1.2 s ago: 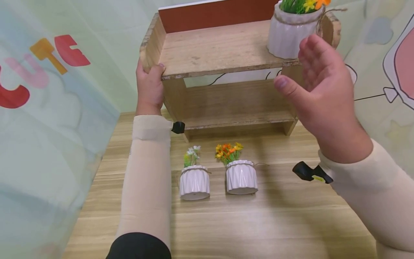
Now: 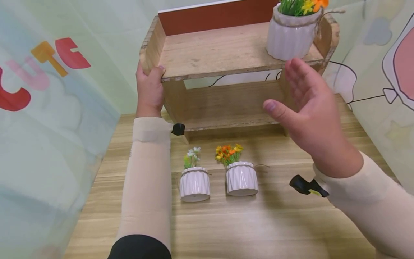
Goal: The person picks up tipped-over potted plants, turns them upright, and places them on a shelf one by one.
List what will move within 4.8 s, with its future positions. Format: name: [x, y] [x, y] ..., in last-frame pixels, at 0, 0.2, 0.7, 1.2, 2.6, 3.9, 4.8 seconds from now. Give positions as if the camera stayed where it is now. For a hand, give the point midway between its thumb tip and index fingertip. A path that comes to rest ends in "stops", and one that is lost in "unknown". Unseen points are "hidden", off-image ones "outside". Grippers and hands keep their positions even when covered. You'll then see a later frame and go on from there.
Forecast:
right hand: [268, 80] [265, 85] [259, 95] [254, 107] [243, 122] [239, 130] [234, 137]

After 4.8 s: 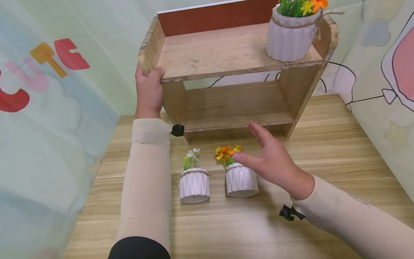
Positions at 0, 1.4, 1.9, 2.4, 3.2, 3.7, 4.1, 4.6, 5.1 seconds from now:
right hand: [234, 138] [233, 145] [231, 149] [230, 152] [229, 154] [229, 154] [228, 155] [227, 158] [227, 159]

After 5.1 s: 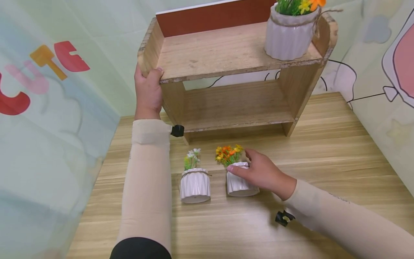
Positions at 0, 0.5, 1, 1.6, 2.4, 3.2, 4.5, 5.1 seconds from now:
right hand: [228, 159] [235, 159] [235, 164] stops

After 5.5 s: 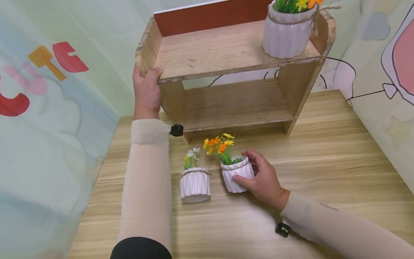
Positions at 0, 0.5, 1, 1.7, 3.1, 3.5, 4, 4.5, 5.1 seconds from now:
right hand: [230, 165] [228, 167] [229, 170] [232, 170] [229, 173] [229, 173] [225, 171] stops

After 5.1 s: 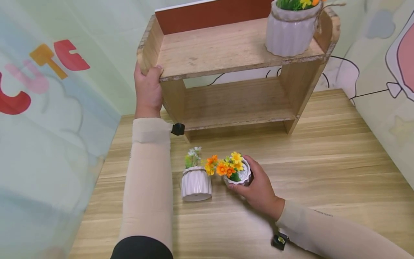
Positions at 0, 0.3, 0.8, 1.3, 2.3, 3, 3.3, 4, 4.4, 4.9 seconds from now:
white ribbed pot with orange and yellow flowers: [236, 172] [235, 173] [234, 173] [235, 170] [232, 166] [233, 161] [234, 158] [234, 154] [234, 150] [235, 145]
right hand: [226, 170] [225, 171] [224, 170] [224, 168] [221, 163] [220, 160] [220, 157] [222, 151] [223, 147] [224, 142]

